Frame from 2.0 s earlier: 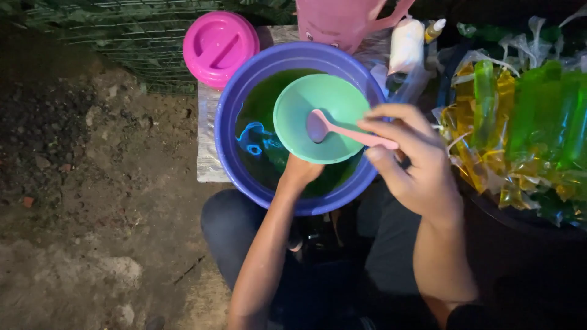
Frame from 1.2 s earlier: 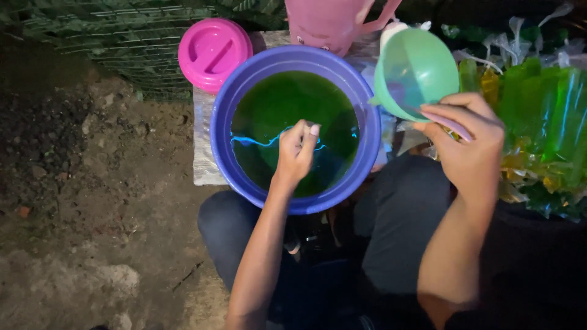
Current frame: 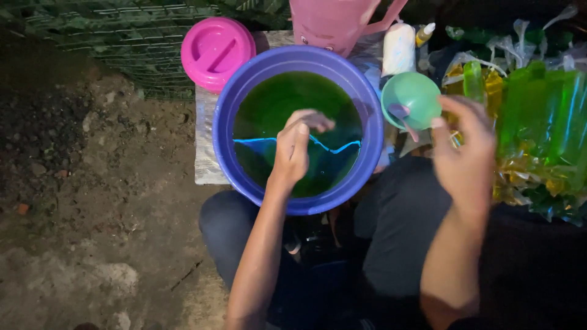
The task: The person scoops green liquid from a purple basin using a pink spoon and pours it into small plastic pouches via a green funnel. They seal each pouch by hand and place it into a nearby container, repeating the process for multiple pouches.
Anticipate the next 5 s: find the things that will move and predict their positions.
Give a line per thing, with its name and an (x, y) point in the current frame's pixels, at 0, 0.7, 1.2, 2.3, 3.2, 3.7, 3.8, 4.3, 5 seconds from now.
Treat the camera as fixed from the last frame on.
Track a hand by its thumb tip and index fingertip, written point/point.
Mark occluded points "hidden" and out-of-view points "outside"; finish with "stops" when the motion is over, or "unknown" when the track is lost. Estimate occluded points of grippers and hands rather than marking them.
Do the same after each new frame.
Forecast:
plastic pouch of green liquid: (314, 123) (322, 137) hidden (322, 111) (321, 130) (355, 130) (351, 130) (340, 137) (334, 137)
left hand: (302, 123)/(322, 134) (319, 132)/(334, 110) (326, 137)/(340, 141) (314, 86)/(327, 107) (287, 48)/(298, 72) (369, 109)/(362, 141) (366, 109)/(356, 144) (311, 92)/(328, 118) (289, 148)/(337, 120)
right hand: (430, 120)/(429, 98) (312, 142)/(309, 147) (318, 138)/(313, 154) (329, 124)/(320, 130) (327, 134)/(318, 147) (352, 136)/(340, 136) (354, 136)/(344, 144) (344, 140)/(336, 154) (346, 132)/(336, 146)

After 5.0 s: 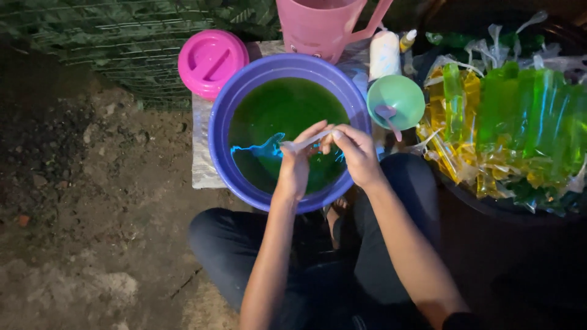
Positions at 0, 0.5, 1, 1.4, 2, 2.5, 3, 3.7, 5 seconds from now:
plastic pouch of green liquid: (321, 138) (324, 136) (310, 135) (320, 133) (325, 135) (338, 139) (333, 133) (325, 137) (315, 141)
left hand: (279, 148)/(324, 122) (328, 139)/(332, 130) (293, 124)/(302, 132) (299, 132)/(305, 142) (323, 140)/(335, 141) (337, 143)/(337, 131) (347, 162)/(299, 138) (318, 145)/(303, 111) (305, 146)/(308, 116)
right hand: (331, 132)/(323, 146) (328, 131)/(322, 143) (319, 139)/(313, 149) (330, 129)/(325, 137) (322, 140)/(320, 135) (329, 133)/(327, 139) (333, 135)/(330, 140) (327, 138)/(325, 146) (316, 144)/(319, 145)

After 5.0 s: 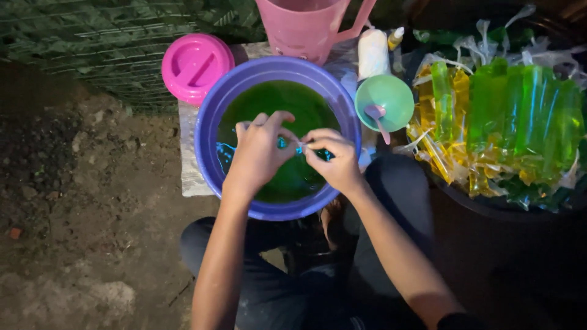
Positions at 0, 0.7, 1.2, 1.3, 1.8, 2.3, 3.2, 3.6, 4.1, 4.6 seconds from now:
plastic pouch of green liquid: (301, 147) (301, 141) (302, 138) (303, 141) (304, 146) (405, 125) (397, 116) (397, 116) hidden hidden
left hand: (292, 151)/(293, 121) (290, 131)/(290, 119) (290, 136)/(289, 122) (294, 145)/(293, 127) (307, 156)/(303, 147) (397, 143)/(387, 120) (411, 155)/(412, 135) (400, 159)/(399, 138) (350, 169)/(357, 152) (345, 166)/(348, 150)
right hand: (303, 149)/(306, 150) (303, 149)/(302, 148) (307, 137)/(305, 149) (313, 133)/(309, 146) (317, 148)/(312, 133) (396, 150)/(405, 131) (421, 129)/(432, 107) (421, 139)/(425, 119) (381, 176)/(377, 167) (366, 179)/(370, 174)

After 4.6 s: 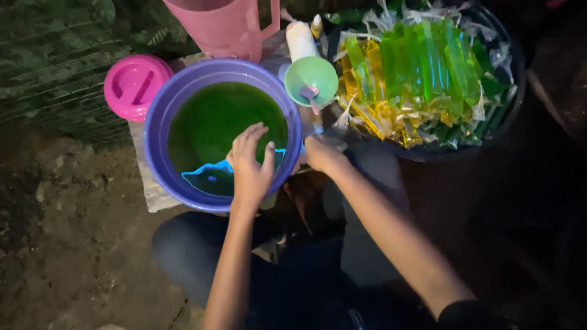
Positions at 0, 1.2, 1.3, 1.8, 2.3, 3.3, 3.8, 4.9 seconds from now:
clear empty plastic pouch: hidden hidden hidden hidden (314, 136) (228, 155) (236, 156) (236, 151)
clear empty plastic pouch: hidden hidden hidden hidden hidden (231, 157) (243, 160) (306, 140)
left hand: (272, 145)/(270, 130) (275, 153)/(271, 137) (275, 153)/(271, 137) (277, 151)/(273, 135) (277, 153)/(275, 139) (205, 143)/(214, 131) (210, 140)/(218, 134) (172, 143)/(196, 150)
right hand: (307, 158)/(311, 154) (295, 160)/(304, 156) (294, 154)/(302, 157) (301, 155)/(301, 158) (312, 141)/(311, 143) (280, 168)/(283, 176) (288, 169)/(284, 170) (329, 129)/(328, 131)

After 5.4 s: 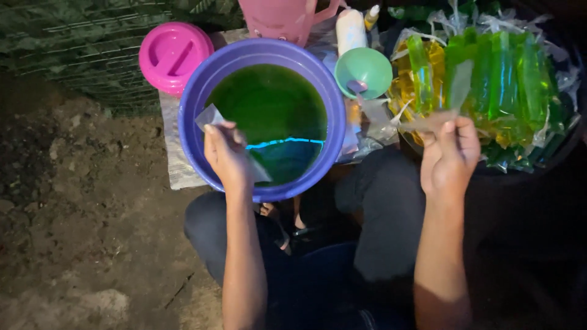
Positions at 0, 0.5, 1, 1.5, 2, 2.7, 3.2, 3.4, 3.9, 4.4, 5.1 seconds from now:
clear empty plastic pouch: (234, 147) (290, 144) (396, 123) (488, 92) (349, 106) (267, 148) (284, 139) (290, 139) (299, 147) (301, 156) (304, 160)
clear empty plastic pouch: (429, 119) (305, 167) (406, 91) (442, 66) (421, 65) stops
left hand: (207, 125)/(233, 127) (280, 132)/(310, 119) (294, 141)/(305, 116) (302, 143)/(314, 125) (335, 166)/(344, 146) (233, 130)/(240, 121) (287, 136)/(282, 132) (296, 142)/(294, 129) (310, 150)/(308, 134) (313, 151)/(313, 143) (319, 155)/(319, 148)
right hand: (450, 121)/(449, 123) (307, 163)/(308, 162) (420, 108)/(422, 108) (506, 92)/(511, 96) (363, 119)/(362, 119) (292, 163)/(291, 162) (299, 152)/(296, 137) (299, 149)/(291, 138) (303, 143)/(299, 142) (301, 160)/(306, 156) (311, 175)/(314, 169)

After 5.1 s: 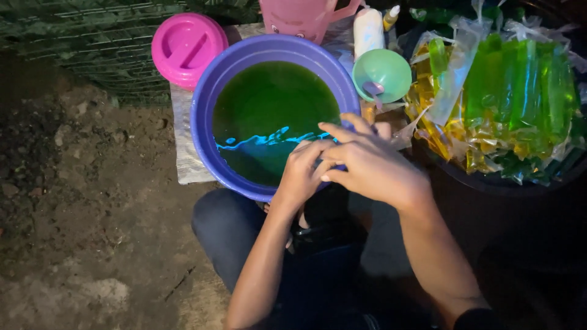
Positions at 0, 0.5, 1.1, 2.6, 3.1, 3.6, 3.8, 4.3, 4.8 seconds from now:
green plastic funnel: (382, 75) (382, 75) (382, 75) (382, 75) (382, 75) (407, 80) (397, 106) (369, 122) (324, 137)
pink plastic spoon: (376, 96) (376, 96) (376, 96) (376, 96) (381, 96) (454, 131) (448, 155) (402, 161) (354, 161)
clear empty plastic pouch: (321, 161) (325, 160) (329, 159) (332, 149) (332, 149) (330, 147) (330, 147) (325, 150) hidden
right hand: (328, 177)/(331, 172) (325, 167)/(333, 166) (341, 173)/(342, 164) (372, 109)/(375, 92) (387, 98)/(386, 95) (437, 124)/(433, 120) (434, 147)/(429, 143) (407, 160)/(401, 160) (357, 173)/(349, 157)

